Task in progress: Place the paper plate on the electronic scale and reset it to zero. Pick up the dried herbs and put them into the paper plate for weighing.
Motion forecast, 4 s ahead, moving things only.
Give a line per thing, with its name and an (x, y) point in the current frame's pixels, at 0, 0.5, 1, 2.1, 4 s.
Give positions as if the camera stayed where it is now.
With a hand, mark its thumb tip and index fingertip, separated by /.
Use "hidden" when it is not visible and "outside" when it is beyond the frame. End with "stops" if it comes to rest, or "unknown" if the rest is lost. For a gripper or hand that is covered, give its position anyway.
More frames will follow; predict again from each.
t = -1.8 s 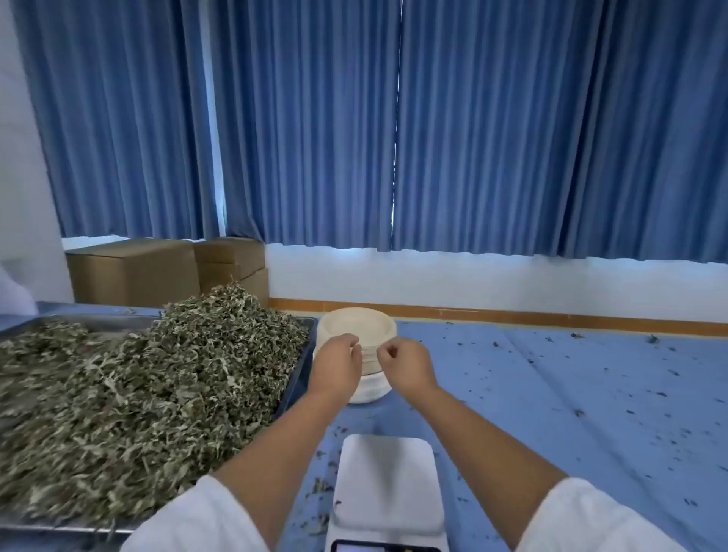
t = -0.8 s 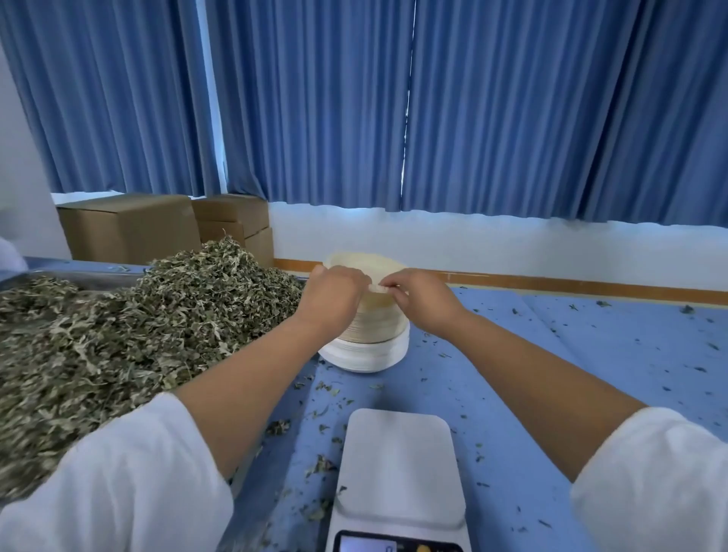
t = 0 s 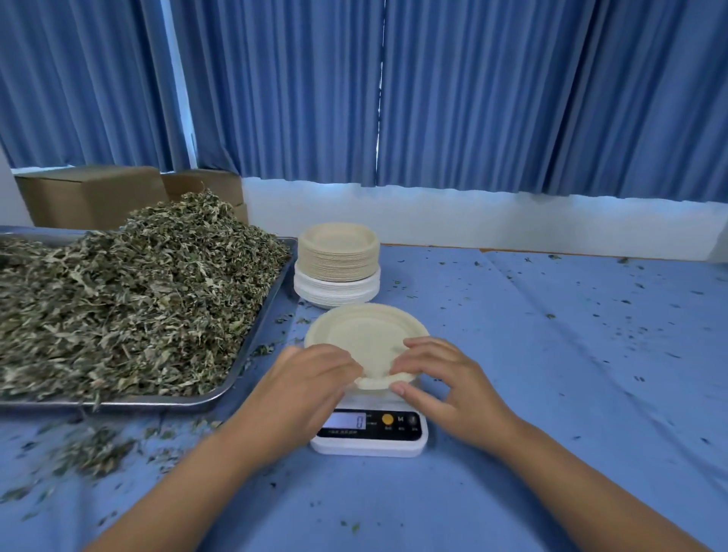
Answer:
left hand: (340, 385)/(360, 375) (339, 387)/(359, 381) (277, 330)/(299, 326) (290, 360)/(281, 386) (283, 361)/(287, 354)
right hand: (395, 384)/(391, 370) (391, 392)/(383, 381) (453, 363)/(469, 402) (421, 408)/(438, 423) (200, 343)/(194, 336)

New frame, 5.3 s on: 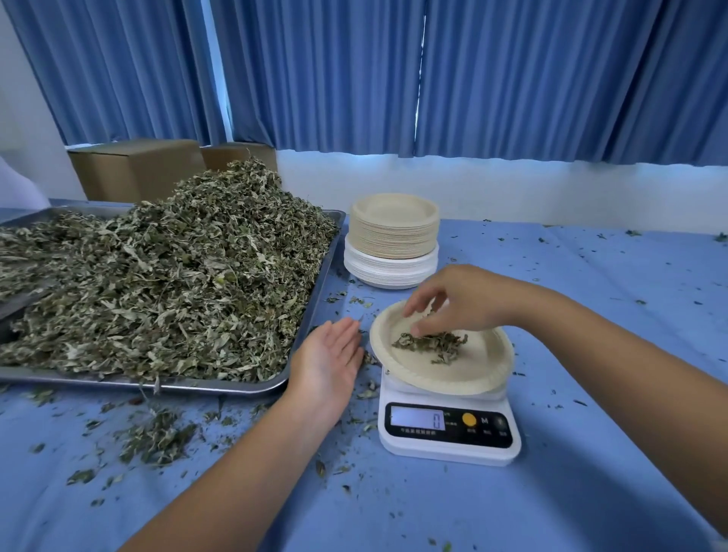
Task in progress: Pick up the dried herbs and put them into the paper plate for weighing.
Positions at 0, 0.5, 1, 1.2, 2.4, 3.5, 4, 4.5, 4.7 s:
small pinch of dried herbs: (431, 344) (436, 313) (436, 313) hidden hidden hidden hidden hidden hidden
pinch of dried herbs: hidden hidden (254, 337) (254, 313) (430, 330) (420, 328) stops
right hand: (405, 332)/(400, 320) (253, 380)/(235, 354) (259, 350)/(242, 328) (251, 323)/(244, 299) (414, 338)/(413, 322) (388, 301)/(378, 299) (269, 324)/(253, 293) (266, 330)/(251, 309) (261, 309)/(254, 286)

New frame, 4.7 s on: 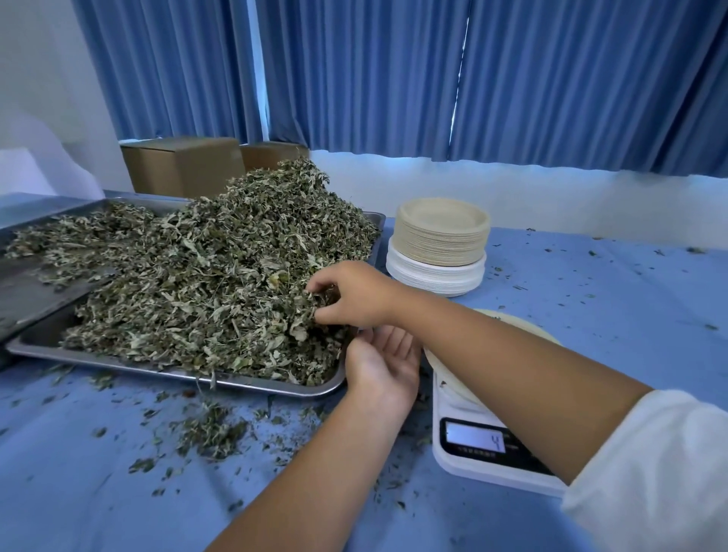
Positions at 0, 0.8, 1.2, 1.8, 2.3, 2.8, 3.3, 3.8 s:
clump of dried herbs: (316, 307) (344, 275) (442, 273) (498, 352) (506, 357) stops
small tuft of dried herb leaves: hidden hidden hidden hidden hidden hidden (493, 330) (495, 306)
left hand: (380, 325)/(390, 319) (373, 319)/(407, 307) (376, 321)/(411, 311) stops
right hand: (311, 310)/(304, 287) (332, 277)/(350, 268) (436, 274)/(444, 271) (489, 358)/(515, 350) (486, 327)/(486, 313) (483, 313)/(476, 287) (477, 349)/(471, 325) (492, 305)/(490, 297)

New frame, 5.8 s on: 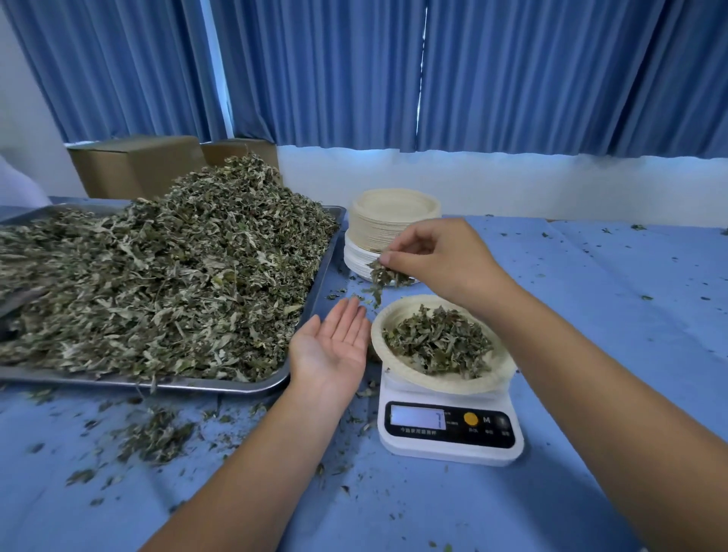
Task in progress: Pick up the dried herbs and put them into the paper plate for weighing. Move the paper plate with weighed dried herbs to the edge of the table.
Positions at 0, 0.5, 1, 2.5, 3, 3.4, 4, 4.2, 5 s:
beige paper plate: (444, 344) (444, 344) (444, 344) (521, 292) (516, 260) (498, 233) (502, 227) stops
clump of dried herbs: (438, 340) (438, 340) (438, 340) (514, 289) (510, 257) (496, 230) (502, 224) (501, 219) (495, 221)
small tuft of dried herb leaves: (387, 275) (264, 327) hidden hidden hidden hidden hidden hidden hidden
right hand: (378, 258)/(387, 258) (252, 324)/(262, 319) (323, 288)/(305, 278) (542, 281)/(560, 281) (541, 257)/(556, 253) (520, 244)/(534, 241) (534, 227)/(526, 245) (528, 228)/(532, 244) (493, 198)/(498, 197)

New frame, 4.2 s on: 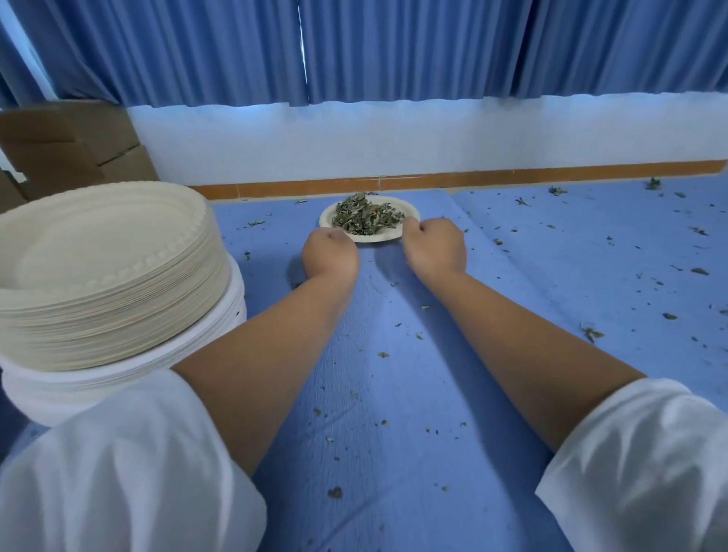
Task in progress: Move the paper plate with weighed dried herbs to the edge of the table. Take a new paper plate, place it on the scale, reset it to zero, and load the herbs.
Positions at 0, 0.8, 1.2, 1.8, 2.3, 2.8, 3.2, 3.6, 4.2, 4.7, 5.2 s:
beige paper plate: (93, 241) (93, 241) (93, 241) (61, 225) outside outside outside outside outside hidden hidden
left hand: (332, 237)/(337, 242) (286, 166)/(321, 168) (10, 219)/(82, 208) outside outside unknown
right hand: (414, 221)/(420, 249) (311, 194)/(305, 198) (81, 269)/(117, 185) (83, 262)/(100, 273) (47, 234)/(65, 251) (181, 409)/(174, 359) outside/(264, 508) outside outside outside unknown

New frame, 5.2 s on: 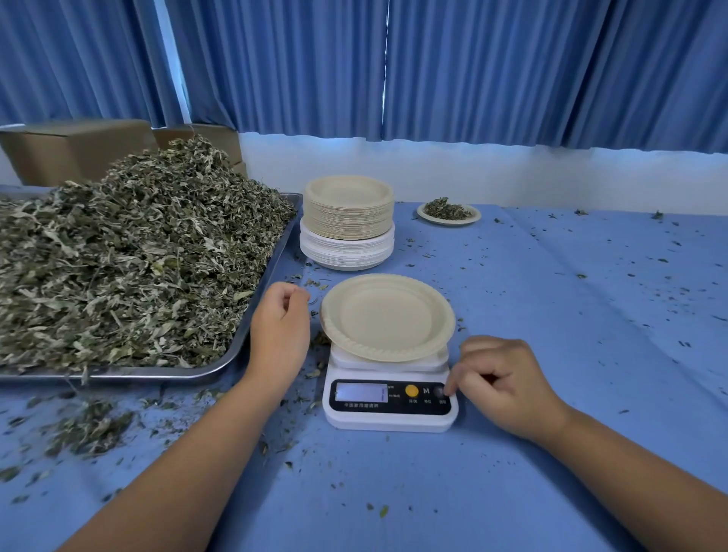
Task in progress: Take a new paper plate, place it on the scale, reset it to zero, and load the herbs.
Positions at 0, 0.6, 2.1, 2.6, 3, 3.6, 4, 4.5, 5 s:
handful of dried herbs: hidden hidden (209, 321) (205, 280) (203, 247) (277, 291) (286, 278) (372, 261) (387, 301)
right hand: (458, 367)/(447, 393) (452, 372)/(459, 395) (204, 337)/(191, 311) (183, 288)/(182, 270) (188, 256)/(193, 246) (263, 290)/(262, 282) (272, 278)/(275, 272) (363, 268)/(362, 259) (379, 307)/(375, 295)

